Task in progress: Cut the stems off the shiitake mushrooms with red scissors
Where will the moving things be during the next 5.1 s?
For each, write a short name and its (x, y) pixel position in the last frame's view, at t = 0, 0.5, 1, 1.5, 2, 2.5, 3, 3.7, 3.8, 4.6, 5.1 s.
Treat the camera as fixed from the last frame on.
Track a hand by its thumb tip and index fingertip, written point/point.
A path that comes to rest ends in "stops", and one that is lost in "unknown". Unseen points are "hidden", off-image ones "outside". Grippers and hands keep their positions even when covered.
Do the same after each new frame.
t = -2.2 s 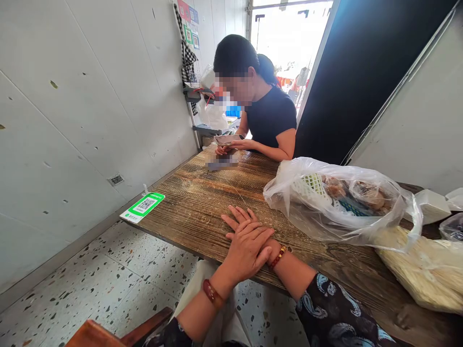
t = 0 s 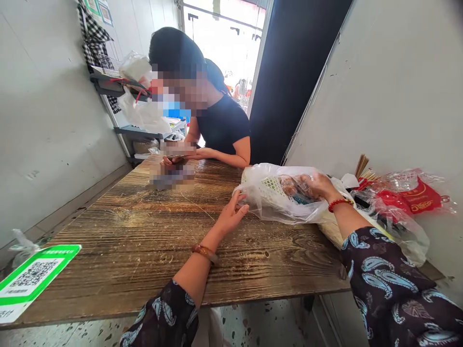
clear bag of shiitake mushrooms: (300, 187) (302, 193) (320, 202) (267, 222) (235, 243) (238, 233) (242, 223) stops
bagged napa cabbage: (394, 229) (394, 229) (394, 229) (394, 229) (394, 229) (394, 229) (394, 229) (404, 236) (412, 238) (373, 221) (369, 221)
bag of pale yellow food: (331, 227) (331, 227) (331, 227) (331, 227) (331, 227) (331, 227) (331, 227) (345, 225) (346, 225) (338, 234) (338, 234)
left hand: (248, 206)/(241, 188) (249, 207)/(242, 189) (249, 208)/(243, 190) (217, 187)/(225, 193) (235, 205)/(235, 198) (234, 205)/(232, 198) (218, 195)/(217, 192) (217, 195)/(215, 187) (222, 199)/(217, 187) (280, 261)/(283, 244) (282, 265)/(283, 251)
right hand: (303, 176)/(307, 179) (312, 189)/(311, 193) (350, 166)/(347, 176) (283, 165)/(276, 181) (256, 247)/(250, 229) (255, 274)/(254, 239) (274, 251)/(270, 228) (351, 245)/(368, 233) (346, 246)/(359, 231) (357, 233)/(369, 223) (351, 235)/(368, 223)

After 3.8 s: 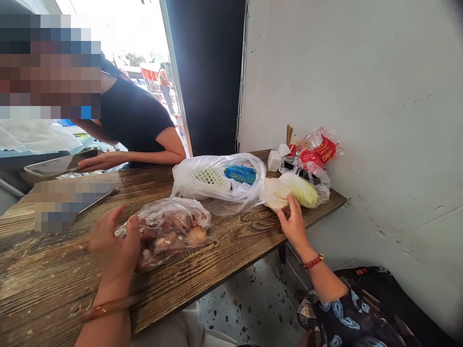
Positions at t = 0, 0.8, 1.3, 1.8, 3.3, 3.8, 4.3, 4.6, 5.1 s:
white plastic bag with foam-netted produce: (218, 182) (218, 182) (218, 182) (218, 182) (235, 168) (259, 178) stops
bagged napa cabbage: (302, 191) (288, 184) (286, 185) (305, 189) (311, 192) (311, 192) (311, 192) (311, 192) hidden
bag of pale yellow food: (277, 194) (270, 204) (270, 204) (270, 204) (270, 204) (270, 204) (269, 206) (277, 209) (280, 215)
left hand: (138, 218)/(131, 205) (226, 249)/(228, 232) (229, 251)/(229, 238) (228, 254)/(230, 239) (231, 261)/(230, 244) (231, 260)/(230, 244) (227, 255)/(229, 240) (230, 259)/(230, 243) (176, 261)/(157, 242)
right hand: (278, 211)/(285, 195) (288, 196)/(295, 185) (285, 199)/(294, 185) (308, 195)/(321, 185) (255, 159)/(256, 158) (274, 174)/(277, 167) (265, 214)/(277, 195) (272, 213)/(282, 196) (226, 233)/(234, 201)

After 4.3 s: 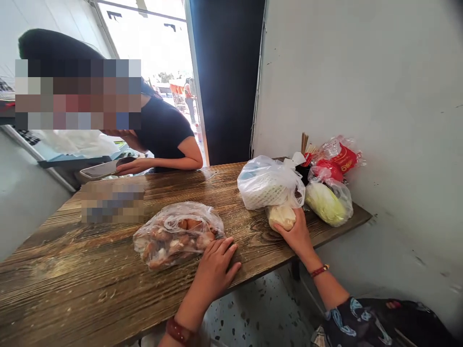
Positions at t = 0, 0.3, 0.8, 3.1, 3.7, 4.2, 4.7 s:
bag of pale yellow food: (281, 216) (290, 220) (292, 228) hidden hidden hidden hidden
left hand: (237, 262)/(239, 247) (240, 267)/(240, 251) (189, 261)/(175, 241) unknown
right hand: (277, 224)/(291, 206) (285, 224)/(296, 207) (236, 239)/(246, 209) outside/(1, 306) unknown

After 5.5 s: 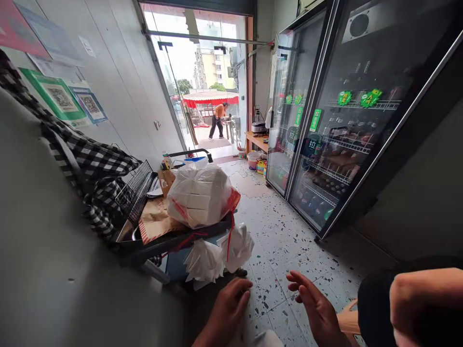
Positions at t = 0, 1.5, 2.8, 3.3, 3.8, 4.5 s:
red scissors: hidden (199, 165) (245, 160) (283, 172) (299, 181) (318, 207)
left hand: (248, 291)/(251, 294) (207, 162)/(204, 162) (242, 158)/(241, 159) (283, 169)/(281, 172) (301, 179)/(299, 183) (312, 200)/(316, 213)
right hand: (300, 284)/(290, 274) (246, 160)/(246, 163) (246, 159)/(246, 165) (286, 171)/(285, 179) (303, 176)/(304, 184) (319, 201)/(322, 210)

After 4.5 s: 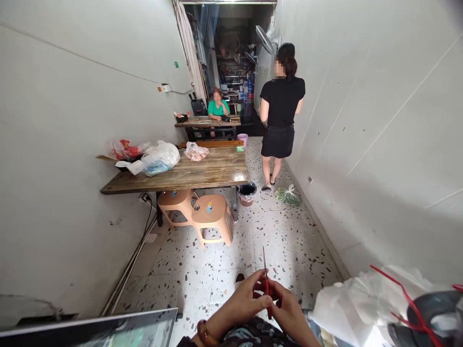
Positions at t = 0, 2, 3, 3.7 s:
red scissors: (267, 284) (267, 131) (241, 124) hidden
left hand: (273, 305)/(275, 276) (253, 133)/(253, 136) (239, 139)/(236, 142) (237, 144)/(231, 148)
right hand: (261, 295)/(257, 282) (266, 128)/(264, 134) (241, 122)/(240, 127) unknown

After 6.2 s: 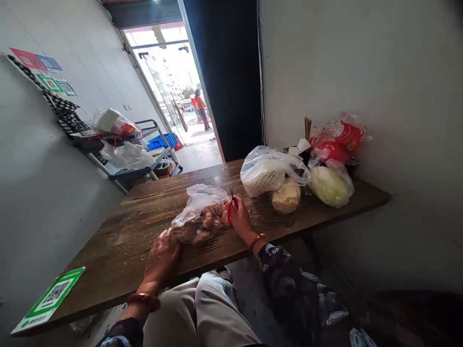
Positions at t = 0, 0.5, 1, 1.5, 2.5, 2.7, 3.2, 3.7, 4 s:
clear bag of shiitake mushrooms: (200, 217) (205, 216) (208, 210) (208, 209) (212, 204) (208, 204) (196, 214) (176, 218) (196, 215)
red scissors: hidden (234, 204) (237, 188) (240, 192) (241, 193) (240, 193) (245, 193) (182, 212) (221, 193)
left hand: (178, 240)/(172, 228) (177, 244)/(172, 230) (177, 237)/(171, 222) (214, 210)/(213, 208) (212, 224)/(202, 202) (204, 224)/(203, 210) (188, 241)/(187, 247) (193, 217)/(197, 211) (190, 207)/(194, 200)

